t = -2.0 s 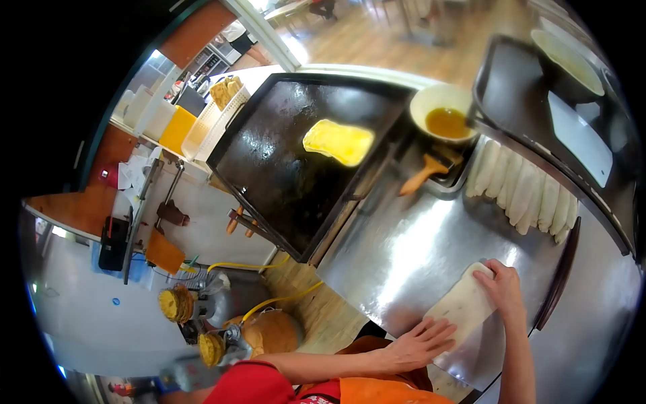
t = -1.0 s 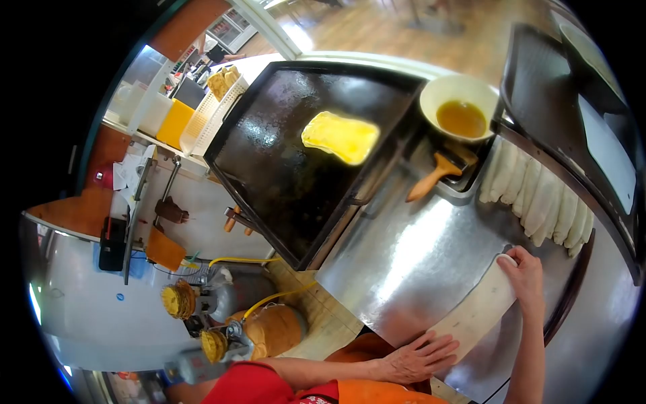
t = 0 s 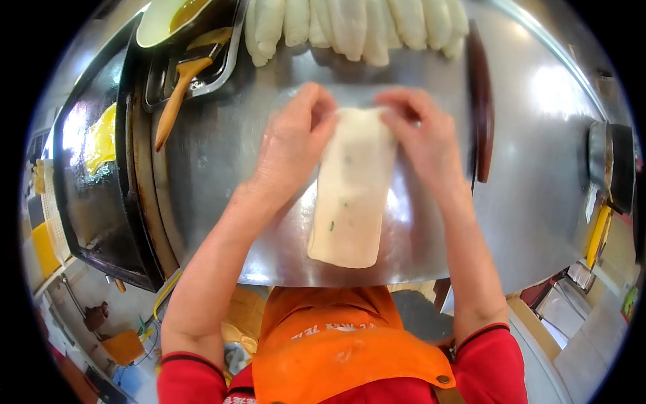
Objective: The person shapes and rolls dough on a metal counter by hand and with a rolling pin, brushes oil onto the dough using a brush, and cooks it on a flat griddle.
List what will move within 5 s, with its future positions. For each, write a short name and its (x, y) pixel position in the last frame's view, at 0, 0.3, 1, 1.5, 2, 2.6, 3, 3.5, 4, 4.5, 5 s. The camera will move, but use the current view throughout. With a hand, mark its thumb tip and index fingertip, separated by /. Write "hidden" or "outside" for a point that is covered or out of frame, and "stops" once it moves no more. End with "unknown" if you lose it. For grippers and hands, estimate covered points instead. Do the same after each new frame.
flat rectangular dough sheet: (352, 187) (350, 186) (347, 205) (343, 210) (343, 210) (350, 189) (315, 293) (238, 341) (119, 313) (80, 240) (71, 159)
wooden-handled oil brush: (185, 78) (185, 78) (185, 78) (185, 78) (185, 78) (185, 78) (185, 78) (185, 78) (182, 82) (149, 31) outside
left hand: (334, 119)/(328, 111) (327, 119)/(317, 90) (315, 264)/(304, 187) (294, 280)/(296, 202) (257, 284)/(261, 226) (303, 311)/(306, 275) (310, 290)/(329, 266) (195, 334)/(207, 313) (103, 321)/(97, 296) (59, 247)/(58, 224) (49, 156)/(53, 137)
right hand: (388, 115)/(384, 98) (388, 116)/(387, 91) (400, 214)/(404, 171) (377, 289)/(385, 221) (360, 318)/(347, 295) (353, 124)/(354, 110) (321, 371)/(317, 358) (255, 330)/(239, 306) (181, 109)/(159, 100) (141, 52)/(124, 48) outside

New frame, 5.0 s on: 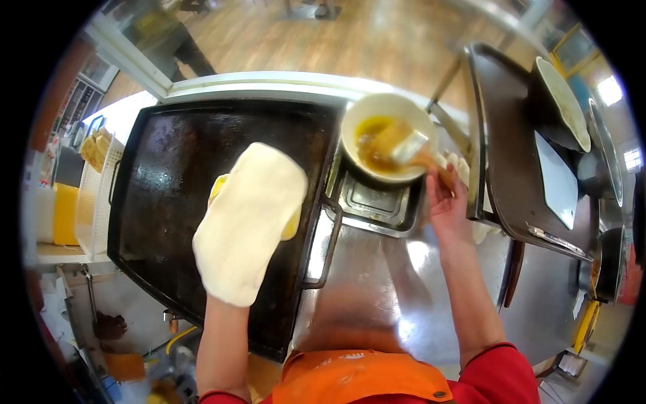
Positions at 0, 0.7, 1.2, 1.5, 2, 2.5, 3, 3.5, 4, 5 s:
flat rectangular dough sheet: (250, 220) (218, 214) (218, 200) (250, 151) (272, 153) (263, 153) stops
wooden-handled oil brush: (419, 157) (253, 203) (298, 145) (349, 122) (337, 147) (306, 133) (259, 126) (245, 139) (210, 134) (286, 190)
left hand: (236, 205)/(243, 183) (203, 181)/(220, 162) (199, 177)/(212, 158) (232, 121)/(228, 114) (254, 152)/(248, 146) (210, 191)/(197, 161) (188, 360)/(171, 349) (242, 377)/(229, 369) (252, 376)/(241, 367) (247, 360)/(240, 349)
right hand: (455, 175)/(450, 166) (255, 218)/(242, 204) (317, 117)/(311, 117) (378, 132)/(373, 120) (364, 144)/(358, 140) (331, 127)/(326, 125) (277, 121)/(277, 119) (255, 132)/(258, 130) (215, 174)/(202, 163) (284, 243)/(271, 231)

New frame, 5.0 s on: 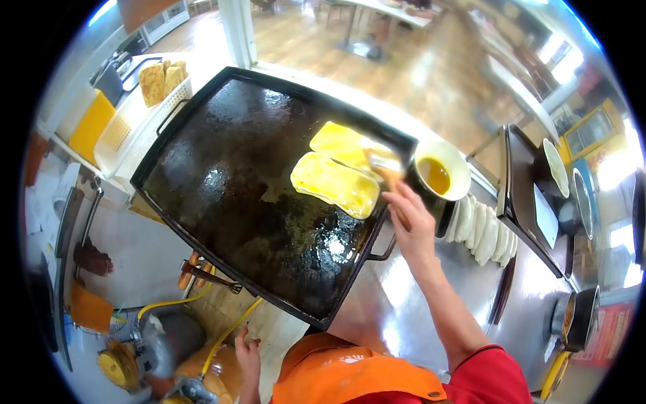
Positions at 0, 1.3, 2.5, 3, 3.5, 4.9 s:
wooden-handled oil brush: (390, 176) (390, 180) (433, 224) stops
left hand: (250, 341)/(244, 329) (251, 340)/(248, 329) (415, 302)/(413, 283) (410, 296)/(410, 279) (410, 297)/(409, 279) (415, 331)/(427, 317)
right hand: (392, 206)/(390, 193) (388, 207)/(386, 195) (479, 208)/(480, 194) (472, 196)/(474, 186) (475, 209)/(480, 198) (425, 322)/(434, 304)

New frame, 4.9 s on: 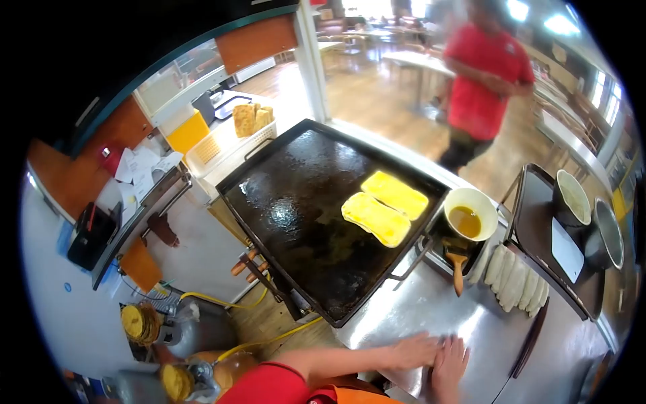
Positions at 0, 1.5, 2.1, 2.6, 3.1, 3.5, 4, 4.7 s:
small log of dough: hidden (438, 350) (437, 361) (440, 372) (437, 371) (436, 373) (434, 371) (430, 370)
left hand: (425, 363)/(441, 352) (437, 350)/(448, 327) (417, 353)/(431, 344) (438, 353)/(448, 334) (447, 360)/(456, 336) (439, 353)/(449, 330) unknown
right hand: (436, 354)/(449, 339) (446, 350)/(463, 331) (448, 376)/(456, 363) (452, 374)/(465, 359) (445, 365)/(454, 350) (452, 367)/(465, 352) (455, 367)/(469, 351) (458, 361)/(471, 345)

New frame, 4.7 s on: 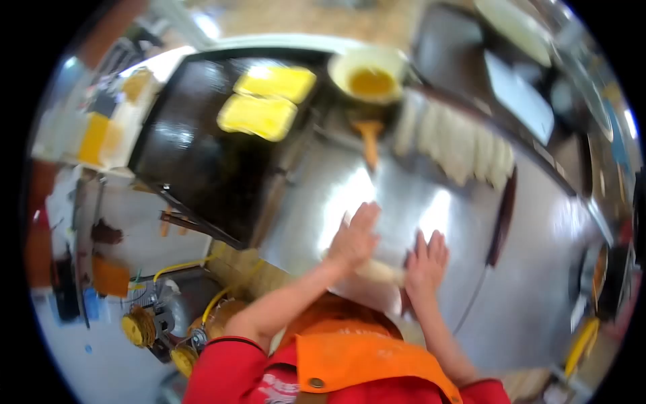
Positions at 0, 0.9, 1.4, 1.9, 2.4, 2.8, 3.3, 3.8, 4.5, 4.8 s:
small log of dough: (378, 271) (386, 269) (381, 268) (375, 265) (374, 263) (383, 265) (378, 266) (376, 265) (395, 273) (392, 270)
left hand: (376, 236)/(375, 210) (399, 239)/(406, 216) (389, 244)/(395, 220) (343, 251)/(352, 234) (337, 253)/(335, 242) (342, 255)/(334, 250) (329, 242)/(331, 232) (328, 247)/(331, 235) (381, 281)/(398, 257) (370, 292)/(391, 263)
right hand: (411, 253)/(422, 231) (415, 247)/(424, 226) (404, 241)/(416, 221) (387, 234)/(404, 217) (375, 229)/(396, 213) (363, 227)/(384, 211) (345, 218)/(367, 203) (387, 238)/(405, 221) (408, 250)/(422, 232) (407, 250)/(421, 233)

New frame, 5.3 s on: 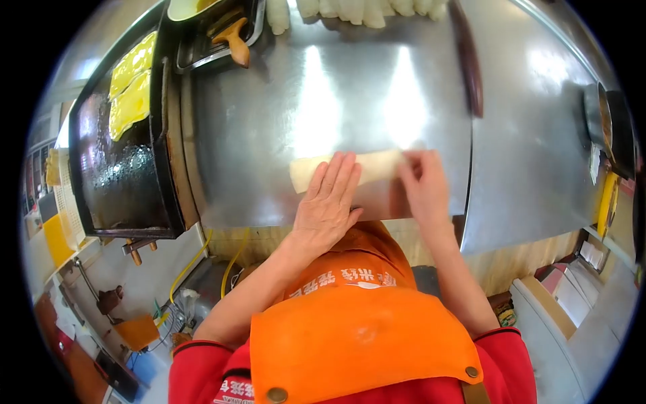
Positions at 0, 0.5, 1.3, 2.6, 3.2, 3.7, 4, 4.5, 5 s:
small log of dough: (355, 168) (358, 169) (335, 177) (316, 171) (325, 179) (322, 176) (322, 179) (330, 179) (313, 181)
dark wooden rolling pin: (468, 59) (468, 59) (468, 59) (468, 59) (468, 59) (472, 57) (480, 93) (444, 143) (309, 204)
left hand: (356, 213)/(358, 165) (348, 216)/(353, 169) (325, 217)/(338, 183) (318, 216)/(326, 184) (352, 214)/(348, 172) (376, 201)/(359, 158) (372, 201)/(359, 158) (336, 203)/(312, 163) (262, 200)/(221, 167)
right hand: (400, 166)/(406, 151) (393, 175)/(397, 170) (361, 185)/(369, 172) (340, 216)/(345, 175) (471, 98)/(490, 83) (482, 95)/(491, 74) (493, 116)/(483, 120) (438, 199)/(442, 186) (378, 215)/(379, 184)

